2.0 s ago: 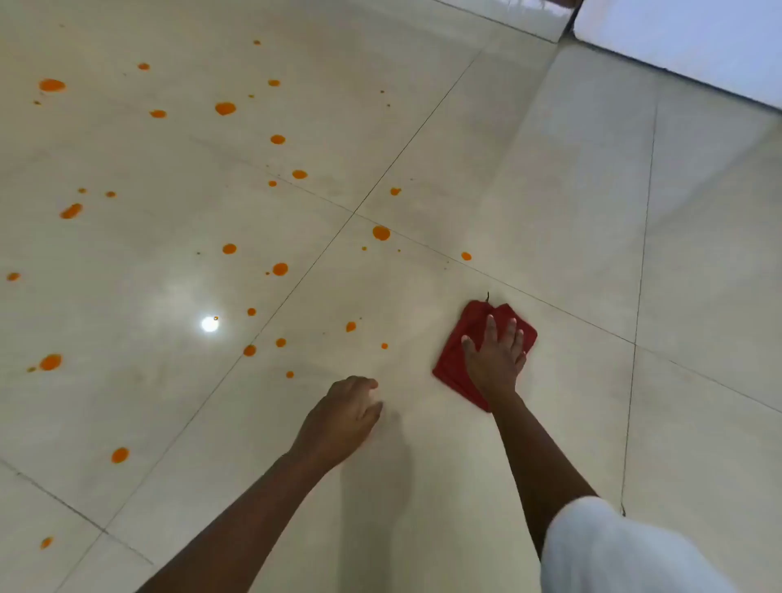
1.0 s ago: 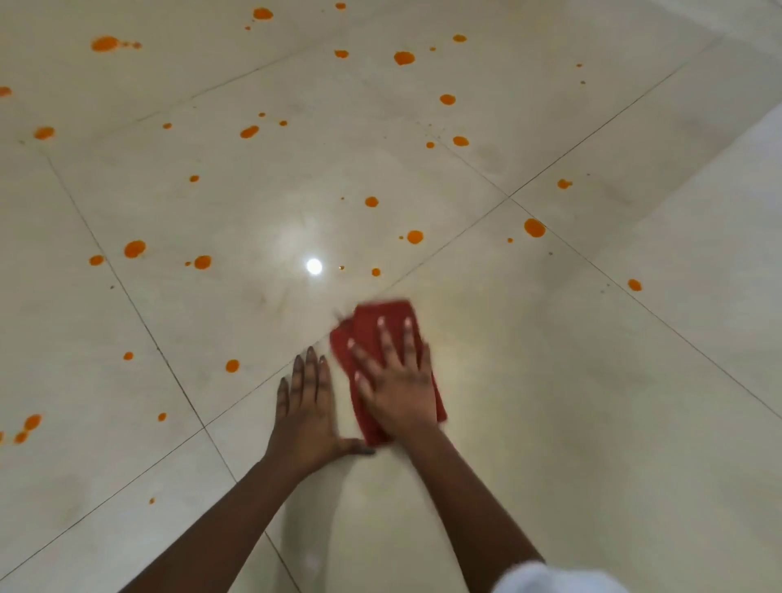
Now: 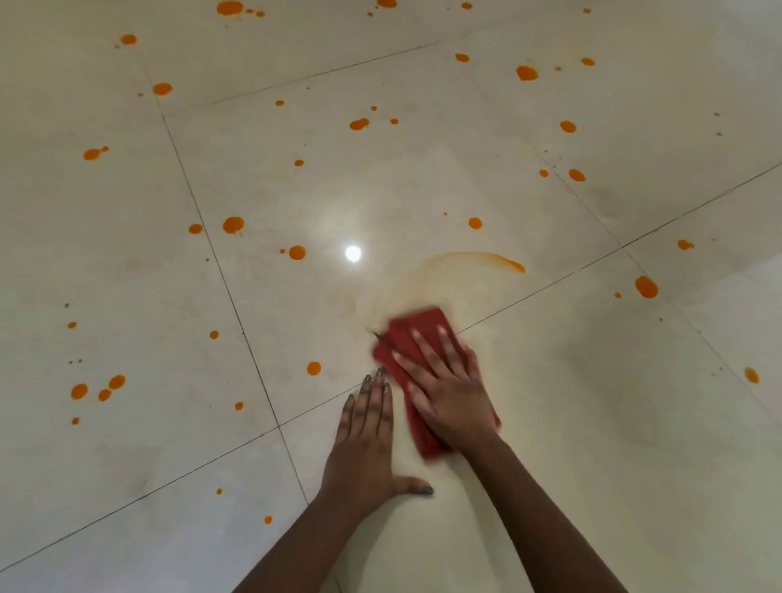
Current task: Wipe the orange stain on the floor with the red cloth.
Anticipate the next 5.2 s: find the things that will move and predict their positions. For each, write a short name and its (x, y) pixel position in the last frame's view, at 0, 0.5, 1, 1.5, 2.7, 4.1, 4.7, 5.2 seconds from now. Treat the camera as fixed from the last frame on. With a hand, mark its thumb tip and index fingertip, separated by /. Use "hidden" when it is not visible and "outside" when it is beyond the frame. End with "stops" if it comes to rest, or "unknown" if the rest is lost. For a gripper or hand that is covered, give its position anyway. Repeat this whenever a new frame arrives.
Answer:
red cloth: (436, 381) (415, 418) (274, 547) (265, 415) (171, 473) (98, 400) (172, 300) (226, 379)
left hand: (441, 483)/(382, 397) (326, 532)/(267, 454) outside/(157, 533) (226, 587)/(159, 487) outside/(40, 552) (64, 495)/outside (77, 488)/outside (80, 493)/(13, 401)
right hand: (412, 382)/(399, 347) (383, 429)/(374, 391) (232, 582)/(212, 539) (229, 432)/(222, 394) (125, 494)/(113, 455) (37, 421)/(22, 393) (134, 291)/(137, 261) (185, 366)/(203, 330)

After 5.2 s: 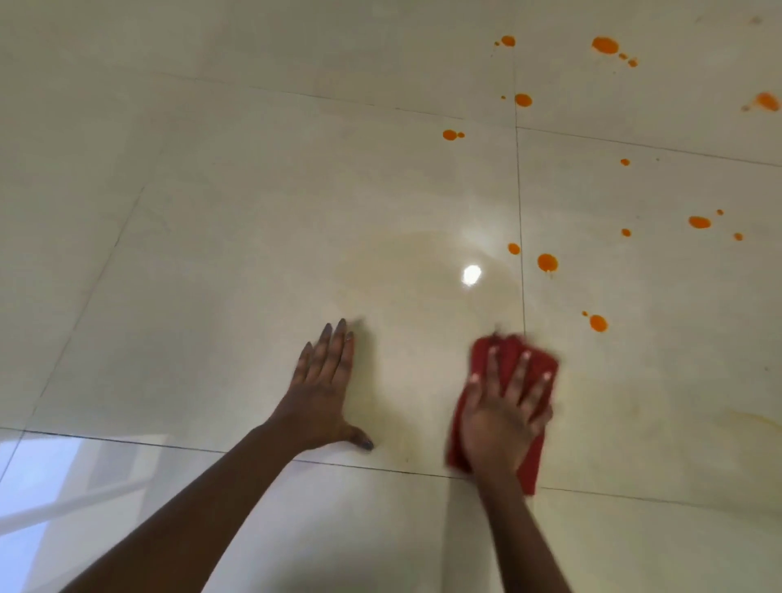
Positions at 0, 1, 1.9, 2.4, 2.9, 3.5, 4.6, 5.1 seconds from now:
red cloth: (503, 412) (569, 443) (570, 354) (534, 273) (568, 233) (595, 282) (673, 383) (603, 337)
left hand: (385, 449)/(349, 329) (503, 419)/(477, 342) (521, 338)/(496, 255) (515, 320)/(480, 247) (511, 324)/(481, 243) (512, 323)/(487, 229) (554, 364)/(533, 275) (498, 314)/(478, 246)
right hand: (476, 379)/(494, 350) (540, 416)/(548, 376) (542, 329)/(552, 305) (503, 261)/(502, 234) (545, 218)/(546, 196) (577, 256)/(597, 235) (646, 361)/(644, 332) (586, 313)/(571, 293)

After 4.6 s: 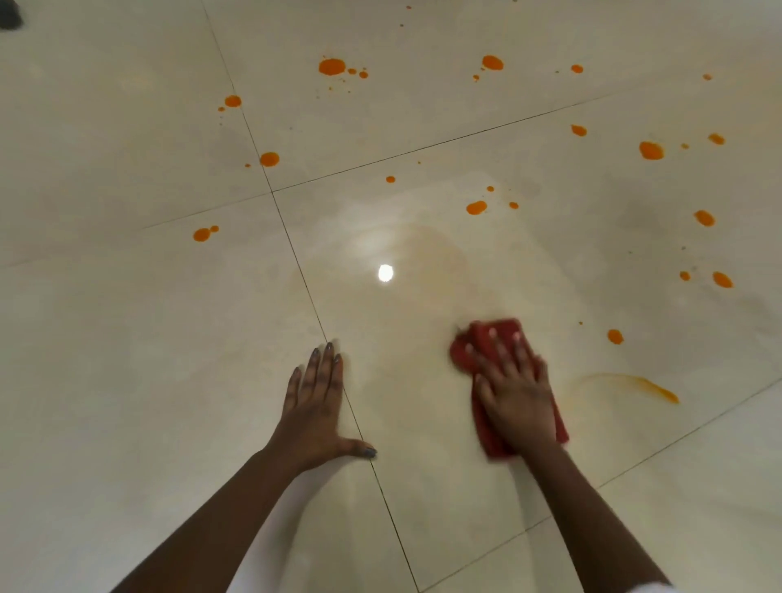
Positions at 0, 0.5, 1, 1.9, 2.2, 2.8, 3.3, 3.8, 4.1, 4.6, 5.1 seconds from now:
red cloth: (508, 389) (426, 383) (316, 334) (266, 269) (282, 205) (229, 246) (251, 192) (318, 208) (343, 259) (376, 221) (379, 195)
left hand: (383, 451)/(340, 350) (310, 426)/(265, 356) (231, 389)/(186, 328) (207, 315)/(146, 250) (207, 317)/(144, 247) (217, 307)/(140, 246) (237, 280)/(177, 227) (250, 281)/(186, 217) (285, 291)/(244, 228) (304, 247)/(284, 194) (332, 212)/(316, 155)
right hand: (478, 380)/(468, 346) (398, 371)/(384, 348) (285, 336)/(291, 299) (231, 271)/(238, 245) (254, 196)/(258, 173) (197, 252)/(196, 229) (219, 193)/(215, 175) (290, 203)/(287, 181) (310, 256)/(312, 231) (349, 202)/(370, 193) (356, 177)/(380, 177)

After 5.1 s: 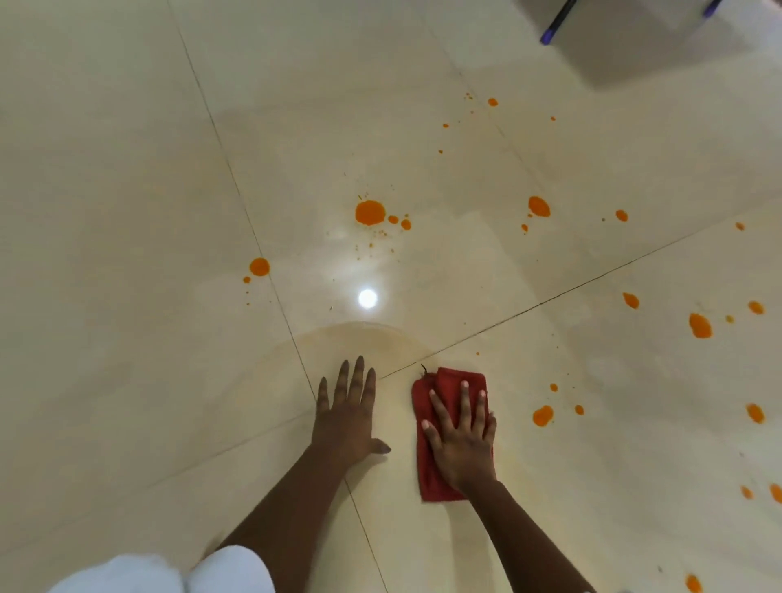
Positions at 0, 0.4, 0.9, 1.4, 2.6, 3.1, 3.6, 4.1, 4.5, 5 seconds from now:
red cloth: (452, 434) (392, 371) (383, 368) (376, 328) (222, 326) (177, 281) (234, 301) (292, 326) (357, 332) (440, 400)
left hand: (393, 442)/(370, 362) (366, 407)/(324, 333) (339, 395)/(282, 340) (296, 392)/(239, 348) (216, 387)/(138, 370) (198, 394)/(129, 398) (229, 417)/(135, 378) (289, 407)/(213, 348) (346, 393)/(296, 333) (403, 409)/(364, 347)
right hand: (430, 423)/(442, 387) (365, 367)/(358, 340) (360, 368)/(347, 347) (352, 329)/(341, 309) (196, 331)/(175, 320) (147, 286)/(132, 273) (203, 310)/(191, 287) (268, 333)/(257, 308) (336, 333)/(327, 307) (417, 400)/(408, 371)

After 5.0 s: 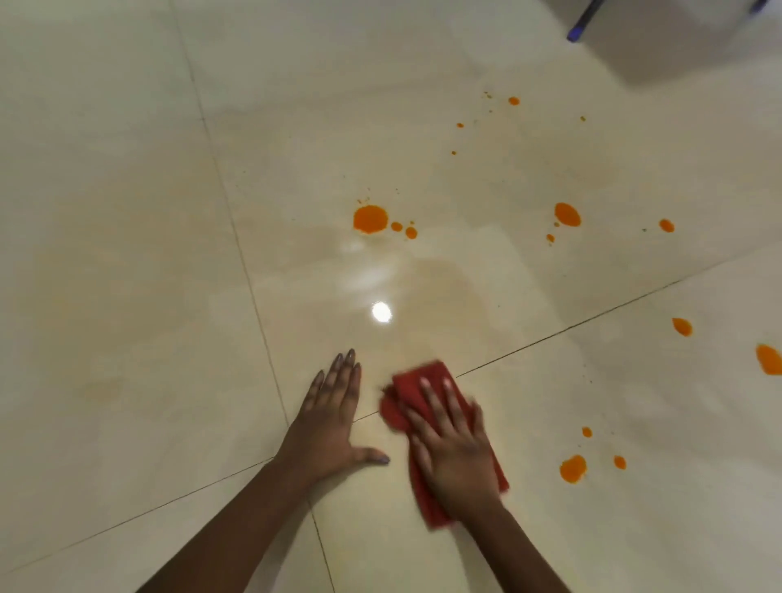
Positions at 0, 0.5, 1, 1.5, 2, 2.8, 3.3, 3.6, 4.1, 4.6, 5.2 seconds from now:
red cloth: (444, 441) (572, 518) (628, 506) (639, 479) (653, 527) outside outside outside (684, 590) (714, 547) outside
left hand: (397, 452)/(356, 371) (470, 503)/(442, 385) (506, 480)/(467, 377) (506, 477)/(461, 380) (531, 500)/(487, 366) (573, 577)/(607, 451) outside/(674, 512) outside/(671, 509) outside/(656, 479) outside/(629, 462) (625, 564)/(644, 474)
right hand: (416, 440)/(406, 403) (541, 488)/(541, 450) (600, 482)/(598, 445) (613, 457)/(608, 425) (624, 501)/(625, 464) outside outside outside/(706, 572) (661, 559)/(665, 520) (673, 521)/(713, 515) outside

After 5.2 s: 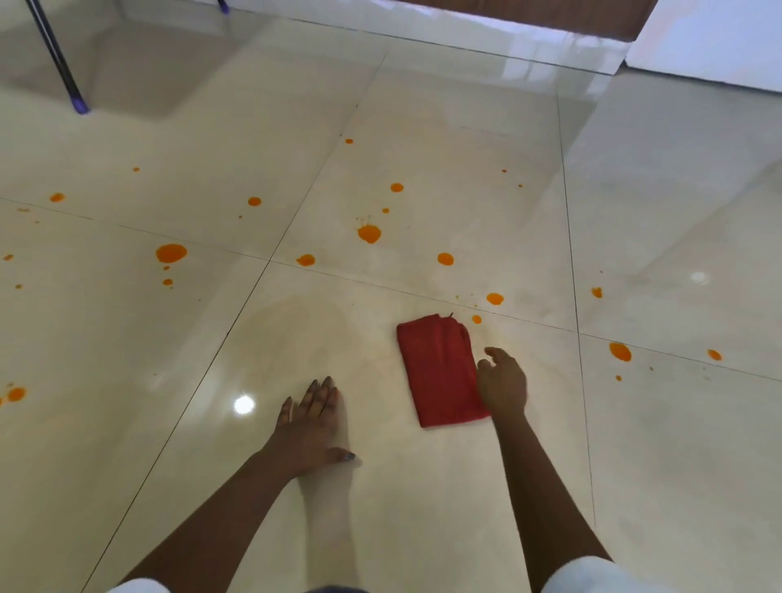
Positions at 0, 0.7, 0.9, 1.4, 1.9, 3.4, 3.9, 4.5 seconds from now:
red cloth: (442, 372) (512, 377) (522, 396) (530, 388) (581, 358) (643, 355) (623, 334) (609, 327)
left hand: (357, 452)/(334, 382) (448, 432)/(420, 351) (449, 433)/(416, 349) (471, 428)/(420, 347) (558, 419)/(507, 362) (608, 418)/(553, 357) (612, 417)/(551, 360) (609, 418)/(562, 345)
right hand: (487, 362)/(489, 347) (478, 358)/(498, 343) (488, 380)/(504, 362) (497, 371)/(500, 349) (557, 345)/(551, 323) (624, 341)/(612, 319) (605, 321)/(587, 302) (589, 313)/(572, 294)

